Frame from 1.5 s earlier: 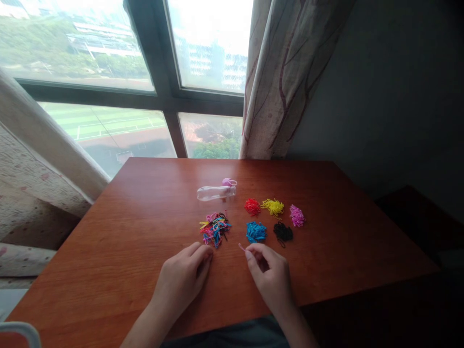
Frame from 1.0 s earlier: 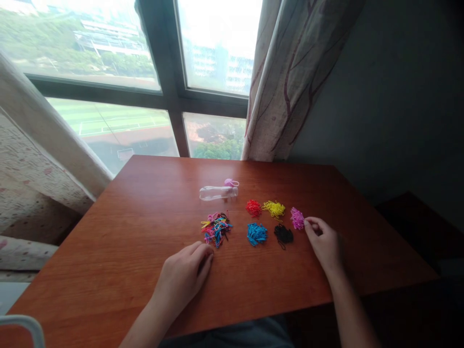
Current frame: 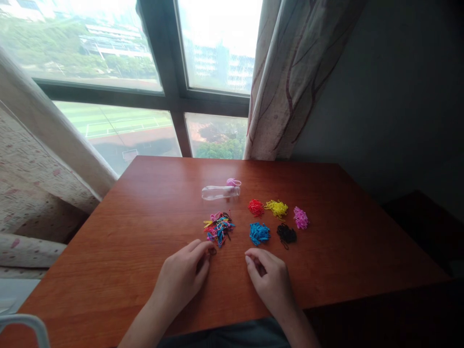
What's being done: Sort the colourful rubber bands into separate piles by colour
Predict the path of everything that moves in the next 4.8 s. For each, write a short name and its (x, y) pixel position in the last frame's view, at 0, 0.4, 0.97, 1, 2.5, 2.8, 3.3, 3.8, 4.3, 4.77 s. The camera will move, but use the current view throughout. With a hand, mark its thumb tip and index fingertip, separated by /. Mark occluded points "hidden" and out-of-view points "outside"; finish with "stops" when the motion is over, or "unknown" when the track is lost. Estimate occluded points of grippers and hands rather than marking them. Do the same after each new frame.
black rubber band: hidden hidden hidden hidden hidden hidden (228, 236) (234, 246) (289, 236) hidden
left hand: (207, 255)/(214, 250) (206, 253)/(209, 255) (208, 256)/(207, 259) (208, 256)/(207, 259) (210, 248)/(213, 248) stops
right hand: (251, 258)/(244, 259) (250, 260)/(244, 260) (249, 260)/(242, 262) (249, 260)/(242, 262) (240, 251)/(236, 244) (233, 244)/(229, 238) (233, 242)/(230, 242) (241, 251)/(237, 257) (293, 238)/(293, 238) (253, 250)/(247, 253)

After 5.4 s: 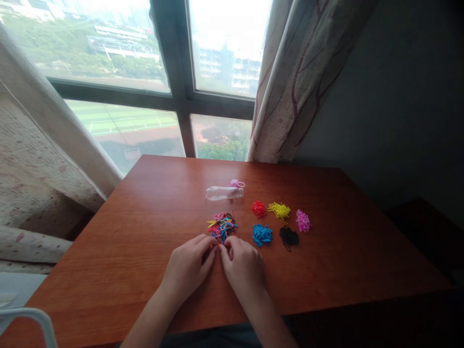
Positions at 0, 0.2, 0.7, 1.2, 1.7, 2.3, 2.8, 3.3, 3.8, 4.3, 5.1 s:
blue rubber band: (222, 242) (223, 244) (233, 250) (233, 257) (232, 257) (235, 257) (246, 240) hidden hidden hidden hidden
left hand: (214, 248)/(216, 251) (214, 247)/(217, 251) (214, 247)/(217, 250) (214, 248)/(216, 250) (214, 248)/(216, 251) (225, 259)/(229, 260) (239, 242)/(241, 244) (242, 232)/(245, 234) (214, 245)/(217, 244) stops
right hand: (225, 247)/(226, 251) (228, 249)/(226, 253) (242, 252)/(237, 256) (246, 255)/(240, 255) (241, 260)/(239, 261) (244, 258)/(238, 259) (245, 258)/(241, 265) (245, 258)/(239, 263) (230, 251)/(231, 249) (227, 247)/(228, 245) (232, 248)/(230, 249)

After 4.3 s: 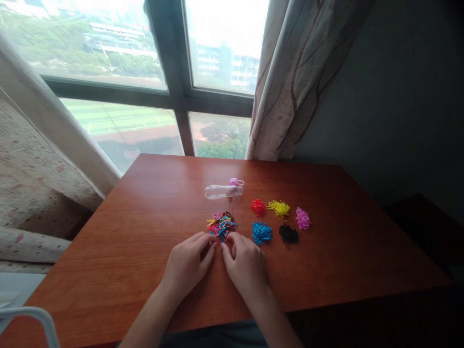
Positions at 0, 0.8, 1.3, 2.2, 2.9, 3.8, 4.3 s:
red rubber band: hidden (229, 243) (227, 242) (258, 208) hidden hidden hidden
right hand: (227, 245)/(227, 244) (231, 247)/(229, 248) (233, 246)/(230, 248) (262, 210)/(261, 212) (234, 246)/(230, 248) (238, 251)/(233, 254) (244, 253)/(239, 256)

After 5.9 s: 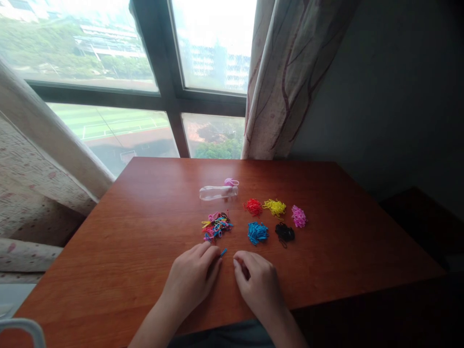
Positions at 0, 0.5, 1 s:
blue rubber band: (223, 253) (227, 250) (257, 208)
left hand: (218, 259)/(219, 260) (216, 253)/(217, 256) (245, 211)/(246, 213)

